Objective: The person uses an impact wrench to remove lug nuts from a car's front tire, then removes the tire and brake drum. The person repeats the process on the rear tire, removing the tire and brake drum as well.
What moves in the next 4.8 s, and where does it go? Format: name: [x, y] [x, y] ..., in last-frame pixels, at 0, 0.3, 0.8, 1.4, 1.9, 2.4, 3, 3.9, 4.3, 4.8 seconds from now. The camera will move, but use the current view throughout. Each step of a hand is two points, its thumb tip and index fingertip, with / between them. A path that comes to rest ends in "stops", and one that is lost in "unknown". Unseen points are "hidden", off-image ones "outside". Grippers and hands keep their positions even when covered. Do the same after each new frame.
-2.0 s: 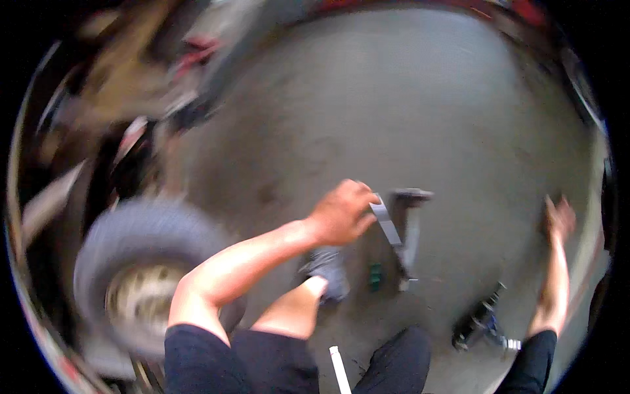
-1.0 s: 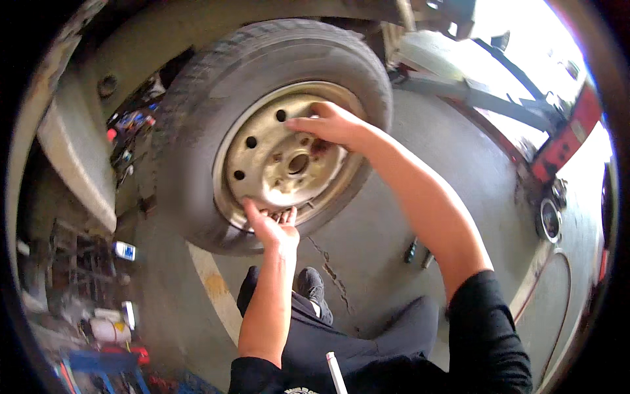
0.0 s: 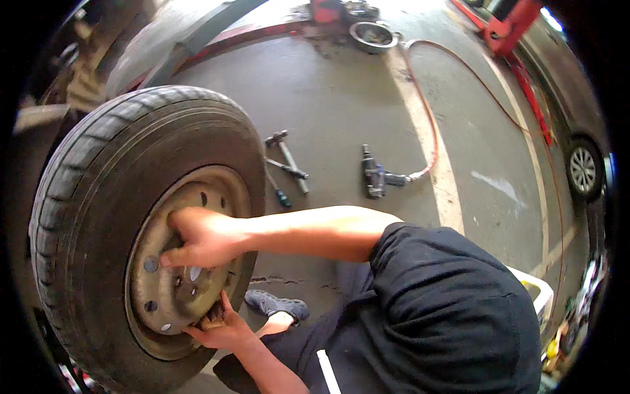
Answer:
tire on beige steel rim: [187, 261] [364, 176] [496, 225] [514, 211] [524, 239] [521, 232] [503, 239] hidden hidden hidden
ball-peen hammer: [288, 158] [288, 158] [288, 158] [288, 158] [288, 158] [288, 158] [288, 158] [287, 159] [291, 158] [246, 147]
left hand: [180, 321]/[186, 296] [256, 215]/[266, 199] [463, 210]/[456, 218] [357, 218]/[357, 218] [309, 232]/[313, 234] [316, 222]/[318, 224] [249, 262]/[246, 256] [111, 326]/[99, 334] [98, 302]/[83, 304] [115, 332]/[120, 319]
right hand: [168, 259]/[183, 236] [368, 167]/[377, 165] [508, 228]/[505, 231] [489, 229]/[500, 229] [490, 219]/[500, 229] [485, 222]/[498, 230] [408, 203]/[412, 193] [299, 185]/[306, 175] [304, 173]/[307, 172] [278, 183]/[271, 169]

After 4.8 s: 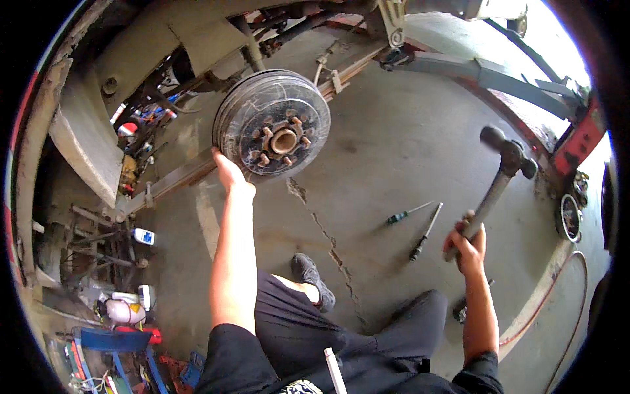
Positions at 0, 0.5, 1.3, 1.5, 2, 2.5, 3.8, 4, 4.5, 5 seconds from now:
metal brake drum: [274, 124] [274, 124] [274, 124] [274, 124] [274, 124] [277, 127] [372, 272] [364, 261] [337, 210] [340, 230]
ball-peen hammer: [489, 195] [347, 137] [364, 133] [409, 190] [383, 278] stops
left hand: [216, 144]/[229, 143] [224, 148]/[243, 154] [224, 154]/[244, 154] [224, 153]/[243, 151] [221, 153]/[220, 158] [221, 153]/[235, 156] [374, 247]/[353, 246] [369, 243]/[350, 240] [345, 230]/[332, 220] [355, 262]/[352, 256]
right hand: [457, 235]/[463, 221] [343, 193]/[346, 184] [363, 184]/[366, 176] [391, 234]/[392, 229] [378, 262]/[388, 264] [320, 81]/[321, 86] [406, 267]/[387, 263] [403, 258]/[389, 263] [453, 266]/[438, 275] [453, 264]/[437, 274]

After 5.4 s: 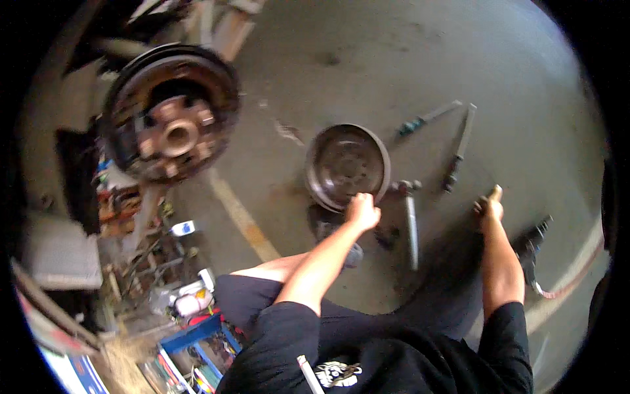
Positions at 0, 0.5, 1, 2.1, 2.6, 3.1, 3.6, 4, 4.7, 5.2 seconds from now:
left hand: [373, 210]/[364, 204] [340, 223]/[334, 197] [318, 257]/[313, 220] [200, 163]/[199, 154] [208, 158]/[203, 151] [206, 155]/[202, 146] [190, 162]/[199, 154] [192, 161]/[201, 154] [333, 169]/[331, 165] [456, 164]/[447, 147]

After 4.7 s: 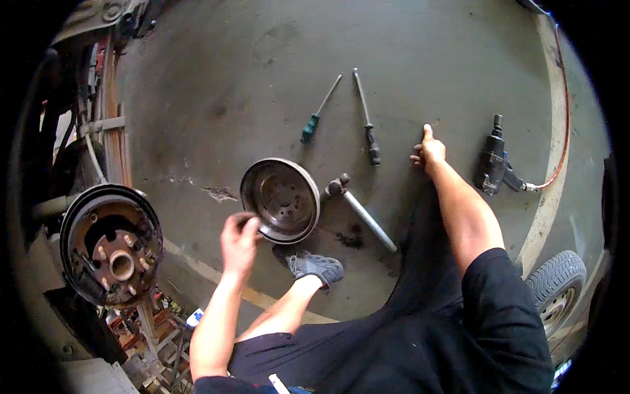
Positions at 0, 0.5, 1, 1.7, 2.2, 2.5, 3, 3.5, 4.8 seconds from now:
ball-peen hammer: [362, 212] [362, 212] [362, 212] [350, 205] [354, 206] [344, 215] outside hidden outside
green-handled screwdriver: [319, 111] [319, 111] [323, 108] [345, 201] [347, 203] hidden hidden hidden hidden
long black-handled screwdriver: [367, 119] [363, 114] [316, 103] [342, 197] [344, 197] [338, 200] outside outside [194, 393]
black pneumatic impact wrench: [493, 161] [493, 161] [493, 161] [492, 157] [483, 151] [463, 188] [453, 304] outside hidden
orange air hose: [566, 108] [566, 108] [566, 108] [566, 108] [573, 136] [581, 125] [599, 168] hidden hidden
left hand: [251, 218]/[250, 215] [375, 132]/[357, 121] [315, 120]/[307, 113] [367, 206]/[346, 208] [366, 203]/[345, 204] [361, 213]/[348, 210] outside outside outside
right hand: [427, 123]/[419, 145] [426, 126]/[418, 145] [422, 124]/[412, 143] [499, 171]/[511, 155] [489, 185]/[499, 168] [483, 213]/[488, 207] [491, 333]/[504, 296] outside outside

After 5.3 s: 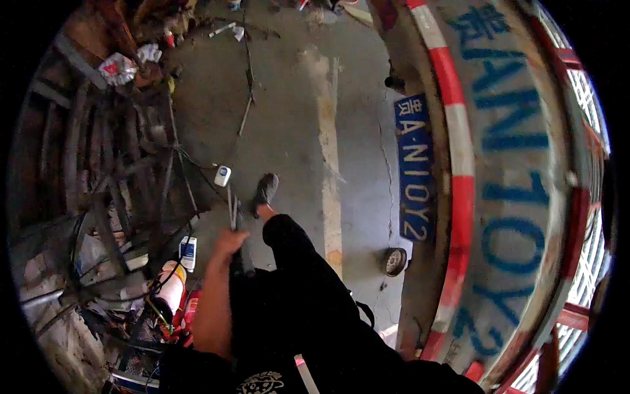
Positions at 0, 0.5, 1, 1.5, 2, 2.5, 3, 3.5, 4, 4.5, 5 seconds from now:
ball-peen hammer: [244, 246] [205, 116] [209, 4] outside outside outside [435, 23] [445, 48] [409, 73] [414, 59] [420, 43]
green-handled screwdriver: hidden [193, 107] [198, 16] outside outside outside hidden hidden hidden hidden hidden
long black-handled screwdriver: [232, 217] [198, 74] outside outside outside outside [452, 27] [456, 55] [418, 75] [413, 64] [407, 54]
black pneumatic impact wrench: hidden hidden [338, 107] [316, 59] [349, 37] [374, 22] [393, 12] [405, 14] [411, 48] [424, 53] [416, 47]
orange air hose: hidden hidden hidden [335, 83] [363, 37] [383, 7] [439, 27] [431, 8] [429, 43] [409, 31] [407, 33]
left hand: [250, 233]/[242, 236] [207, 115]/[201, 122] [205, 21]/[198, 25] outside outside outside [441, 22]/[439, 21] [448, 48]/[449, 48] [407, 68]/[410, 72] [406, 69]/[400, 70] [437, 62]/[432, 64]
right hand: [340, 273]/[342, 270] [346, 180]/[348, 180] [316, 116]/[319, 121] [294, 52]/[296, 60] [299, 9]/[298, 16] [347, 3]/[345, 8] outside/[387, 3] [404, 3]/[398, 7] [407, 37]/[406, 44] [415, 44]/[420, 51] [416, 47]/[415, 51]

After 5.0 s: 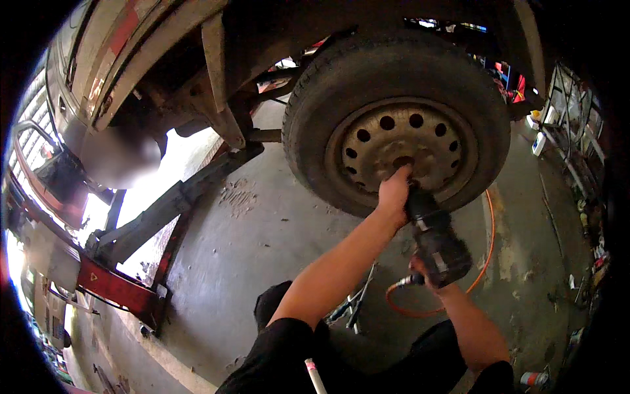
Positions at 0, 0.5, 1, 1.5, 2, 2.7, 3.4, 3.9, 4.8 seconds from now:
black pneumatic impact wrench: [436, 239] [458, 230] [443, 217] [437, 215] [444, 213] [440, 250] [424, 228] [416, 231] [425, 251]
orange air hose: [489, 251] [488, 250] [507, 238] [506, 232] [491, 232] [498, 244] [510, 253] [514, 248] [516, 245]
left hand: [408, 163]/[414, 169] [441, 160]/[441, 165] [434, 154]/[439, 161] [431, 154]/[439, 161] [436, 149]/[444, 155] [416, 196]/[421, 203] [412, 178]/[421, 185] [415, 180]/[422, 187] [418, 191]/[420, 197]
right hand: [417, 257]/[411, 253] [420, 247]/[416, 251] [419, 231]/[426, 219] [421, 229]/[428, 217] [419, 229]/[420, 228] [428, 279]/[433, 265] [412, 251]/[420, 231] [411, 247]/[419, 231] [424, 279]/[434, 247]

